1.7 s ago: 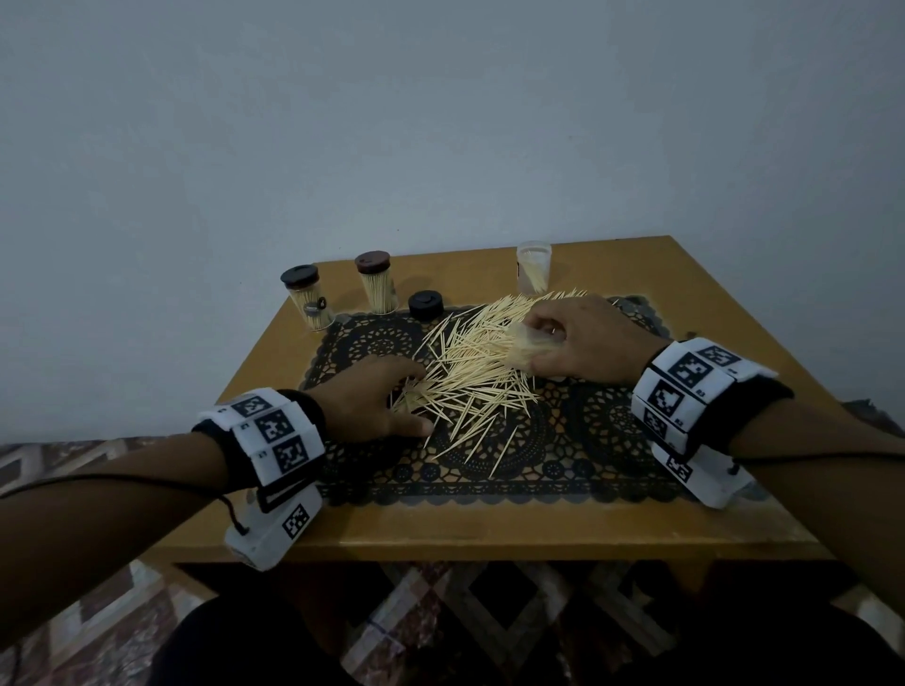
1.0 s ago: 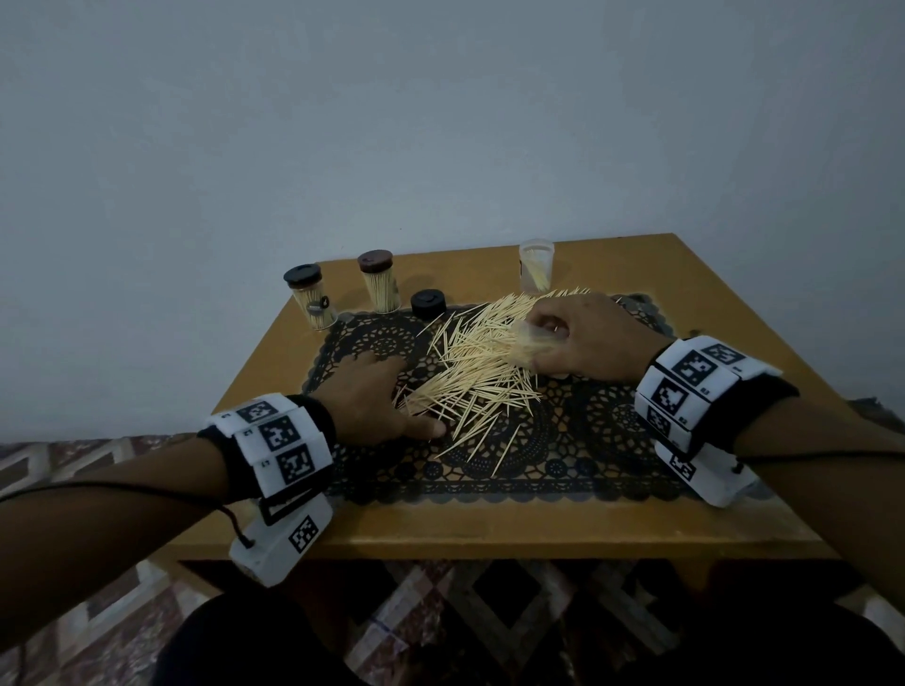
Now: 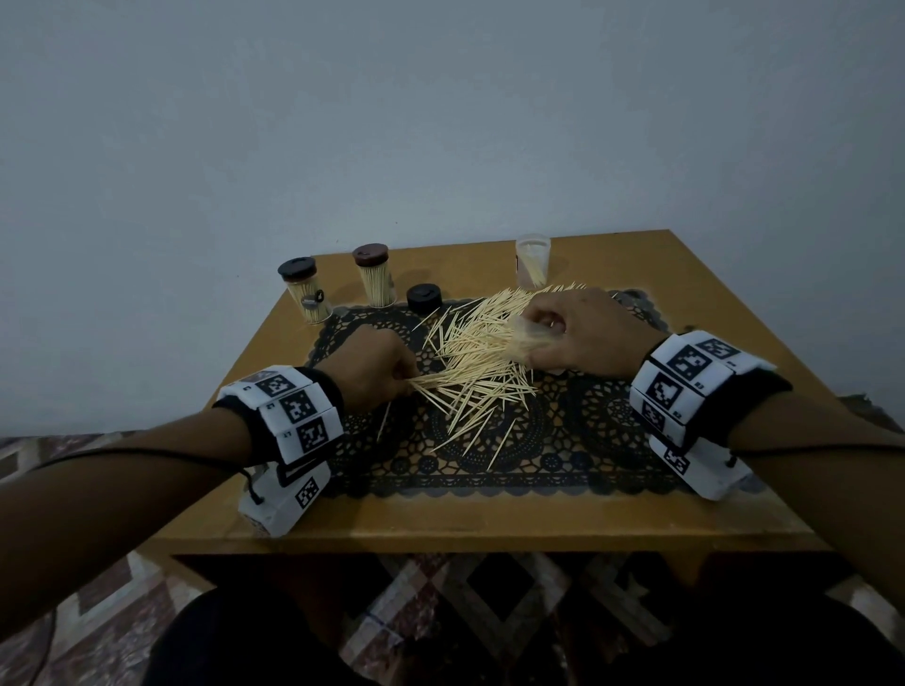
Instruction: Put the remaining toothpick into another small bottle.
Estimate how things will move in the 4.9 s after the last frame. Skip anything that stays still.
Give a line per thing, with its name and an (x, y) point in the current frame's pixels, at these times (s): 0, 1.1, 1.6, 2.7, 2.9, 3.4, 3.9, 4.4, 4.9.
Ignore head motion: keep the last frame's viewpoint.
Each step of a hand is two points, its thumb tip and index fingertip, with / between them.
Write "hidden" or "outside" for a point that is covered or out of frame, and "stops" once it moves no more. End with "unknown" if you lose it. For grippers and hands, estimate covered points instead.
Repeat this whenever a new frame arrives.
bunch of toothpicks: (431, 379) (493, 332) (499, 332) hidden hidden hidden hidden hidden hidden
left hand: (416, 383)/(422, 380) (493, 340)/(494, 325) (485, 330)/(503, 306) (491, 372)/(508, 337) (516, 343)/(524, 327) (467, 366)/(509, 323) (470, 370)/(497, 341) (470, 432)/(444, 364) (459, 382)/(465, 366)

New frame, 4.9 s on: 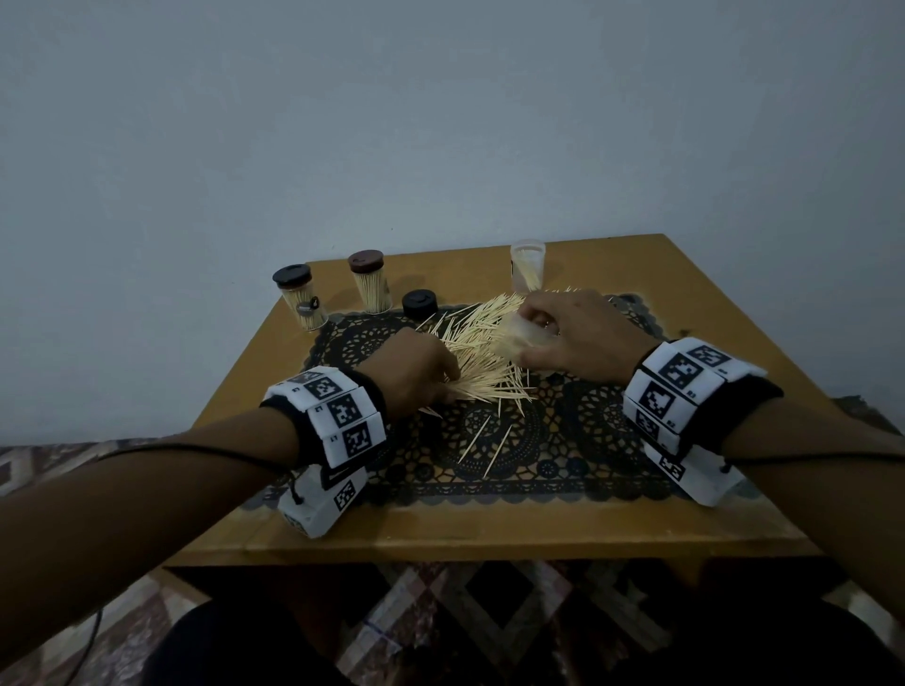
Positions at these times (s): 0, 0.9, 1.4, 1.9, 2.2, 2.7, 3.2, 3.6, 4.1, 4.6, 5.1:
bunch of toothpicks: (474, 388) (469, 345) (474, 354) (485, 342) (487, 337) (486, 334) hidden hidden hidden hidden hidden
left hand: (455, 388)/(461, 372) (449, 345)/(454, 340) (452, 353)/(462, 353) (475, 347)/(490, 327) (462, 341)/(496, 314) (488, 354)/(499, 294) (484, 391)/(491, 313) (466, 374)/(492, 307) (465, 351)/(481, 314) (497, 369)/(481, 307) (469, 352)/(478, 342)
right hand: (509, 355)/(518, 324) (506, 371)/(509, 338) (510, 369)/(512, 337) (507, 372)/(509, 340) (502, 366)/(511, 336) (499, 361)/(510, 332) (504, 363)/(510, 332) (503, 370)/(505, 336) (506, 360)/(514, 326) (504, 369)/(506, 334) (501, 368)/(504, 335)

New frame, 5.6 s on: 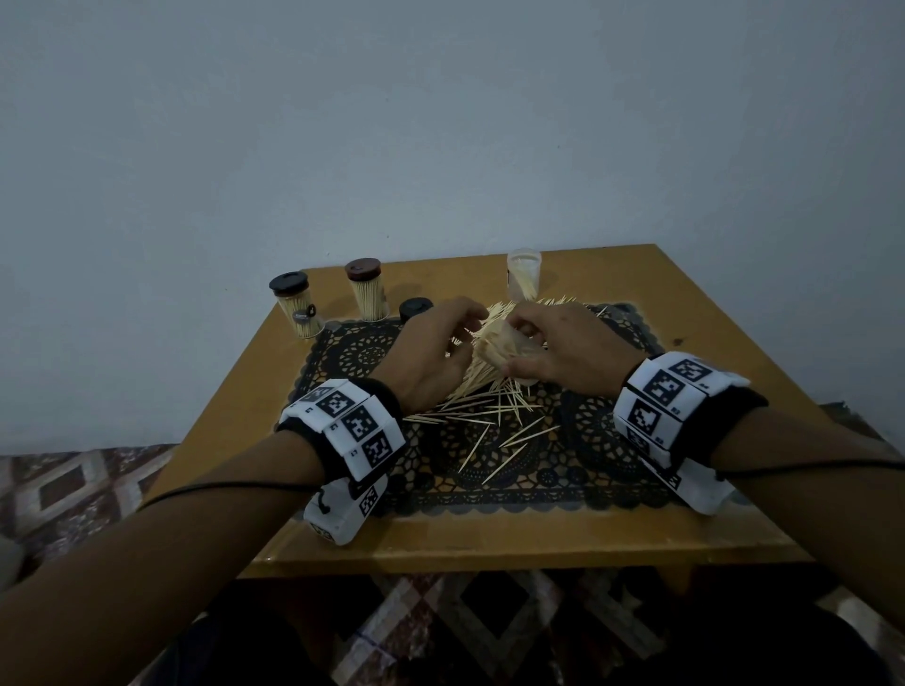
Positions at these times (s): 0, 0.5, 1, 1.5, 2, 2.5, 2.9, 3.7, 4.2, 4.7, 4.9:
small clear plastic toothpick bottle: (512, 347) (516, 349) (514, 355) (509, 354) (511, 349) (514, 346) (529, 331) (524, 337) (521, 342) (515, 357) (512, 361)
bunch of toothpicks: hidden hidden hidden hidden hidden hidden hidden (479, 379) (470, 368) (489, 363) (494, 362)
left hand: (469, 342)/(486, 312) (473, 375)/(500, 332) (481, 387)/(494, 343) (489, 383)/(492, 359) (469, 387)/(492, 322) (462, 371)/(494, 337) (481, 400)/(451, 357) (469, 386)/(467, 374) (454, 367)/(455, 363) (474, 368)/(477, 360) (482, 364)/(486, 352)
right hand: (498, 371)/(506, 335) (499, 371)/(502, 337) (497, 373)/(496, 339) (495, 377)/(493, 341) (498, 373)/(503, 336) (504, 370)/(511, 333) (517, 349)/(532, 313) (511, 357)/(525, 322) (511, 366)/(520, 328) (503, 380)/(506, 343) (502, 382)/(498, 346)

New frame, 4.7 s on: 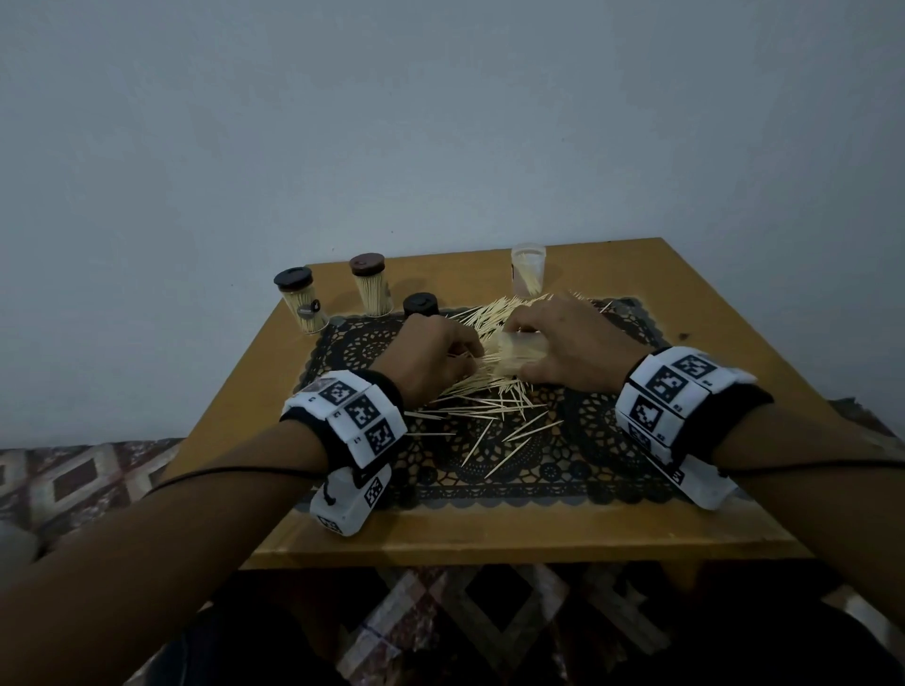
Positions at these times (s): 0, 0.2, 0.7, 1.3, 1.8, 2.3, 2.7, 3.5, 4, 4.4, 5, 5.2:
small clear plastic toothpick bottle: (519, 352) (515, 356) (522, 343) (514, 344) (515, 343) (517, 346) (518, 341) (534, 325) (536, 325) (543, 319) (550, 313) (550, 313)
left hand: (478, 363)/(481, 355) (485, 359)/(489, 347) (462, 364)/(466, 296) (473, 382)/(482, 312) (469, 362)/(474, 311) (473, 375)/(495, 333) (473, 361)/(483, 310) (525, 392)/(524, 354) (486, 449)/(495, 449) (485, 455)/(497, 414) (464, 413)/(477, 360) (460, 406)/(448, 355)
right hand: (506, 375)/(510, 338) (505, 377)/(501, 341) (506, 366)/(514, 330) (503, 369)/(508, 333) (503, 367)/(511, 331) (506, 370)/(508, 333) (505, 364)/(514, 328) (518, 342)/(537, 314) (522, 344)/(538, 310) (529, 336)/(547, 307) (535, 322)/(559, 293) (534, 322)/(557, 294)

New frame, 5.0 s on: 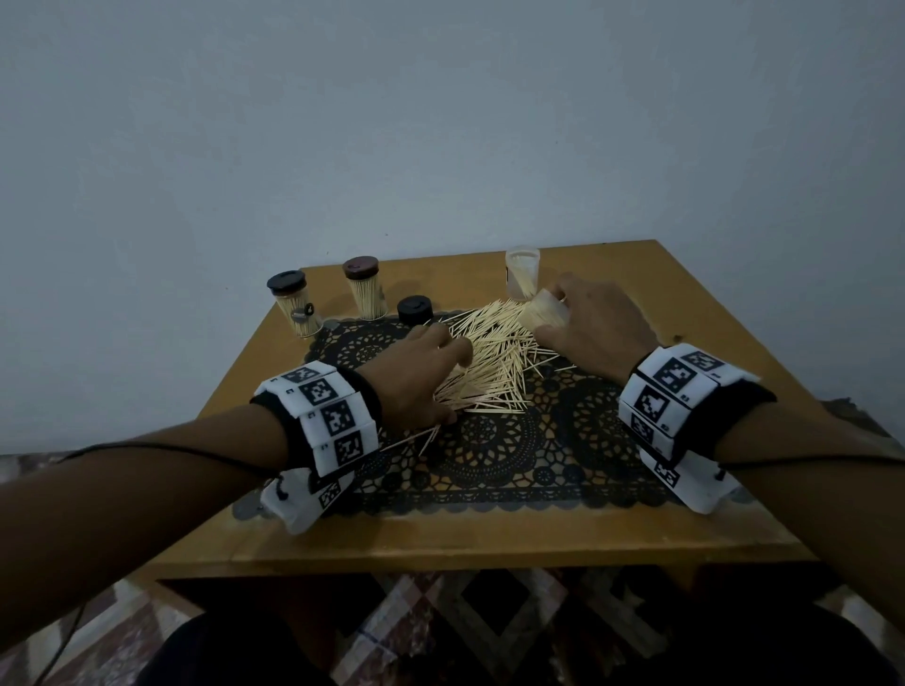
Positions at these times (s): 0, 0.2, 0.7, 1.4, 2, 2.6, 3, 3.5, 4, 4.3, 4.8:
small clear plastic toothpick bottle: (543, 315) (543, 315) (539, 318) (537, 320) (535, 323) (535, 324) (535, 324) (535, 324) (528, 331) (523, 340) (522, 344)
bunch of toothpicks: hidden hidden hidden hidden hidden hidden hidden hidden (479, 381) (479, 376) (460, 359)
left hand: (458, 416)/(470, 362) (454, 410)/(442, 357) (436, 412)/(423, 356) (406, 405)/(413, 401) (348, 426)/(350, 420) (443, 386)/(441, 379) (455, 421)/(451, 367) (472, 410)/(462, 375) (470, 384)/(471, 372) (468, 378)/(459, 383) (450, 365)/(445, 368)
right hand: (528, 325)/(552, 295) (527, 325)/(550, 296) (526, 333)/(546, 306) (525, 336)/(543, 309) (526, 337)/(541, 309) (523, 339)/(540, 312) (524, 340)/(539, 311) (524, 342)/(539, 312) (517, 349)/(532, 315) (511, 357)/(525, 324) (512, 367)/(517, 332)

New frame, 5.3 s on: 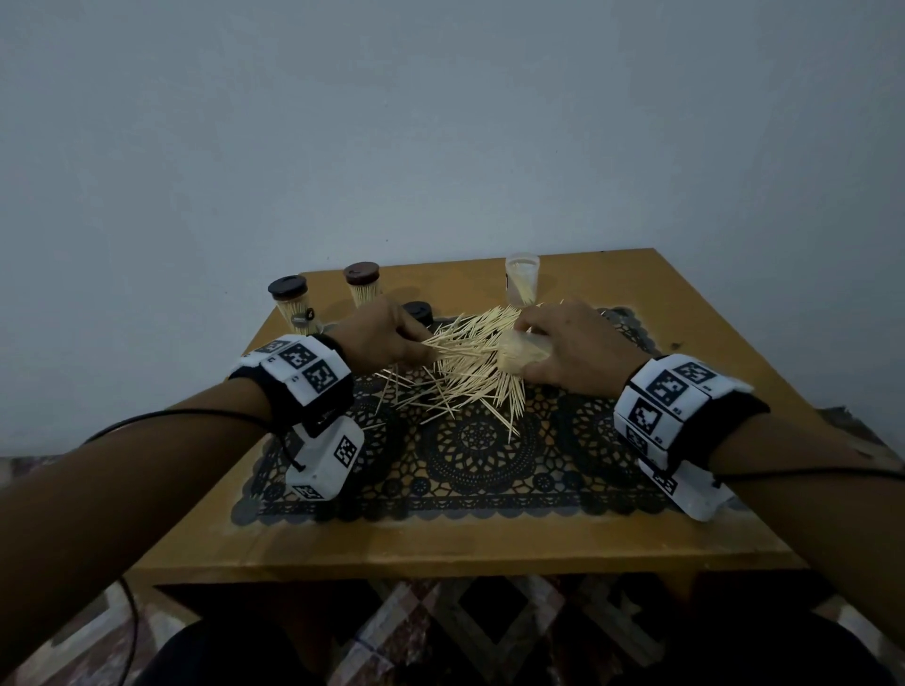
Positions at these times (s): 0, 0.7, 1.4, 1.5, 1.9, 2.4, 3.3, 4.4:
small clear plastic toothpick bottle: (523, 352) (515, 360) (516, 360) (516, 361) (514, 362) (513, 357) (514, 362) (542, 317)
bunch of toothpicks: (451, 347) (492, 356) (498, 354) (496, 350) (496, 351) (485, 353) (491, 353) hidden
left hand: (439, 353)/(436, 359) (469, 359)/(471, 359) (482, 354)/(491, 340) (481, 355)/(491, 336) (483, 351)/(488, 344) (471, 348)/(483, 344) (486, 350)/(497, 341) (521, 379)/(477, 345)
right hand: (507, 375)/(516, 342) (502, 382)/(504, 348) (504, 385)/(507, 346) (503, 387)/(505, 348) (502, 387)/(504, 349) (501, 379)/(505, 343) (503, 382)/(505, 345) (530, 329)/(555, 305)

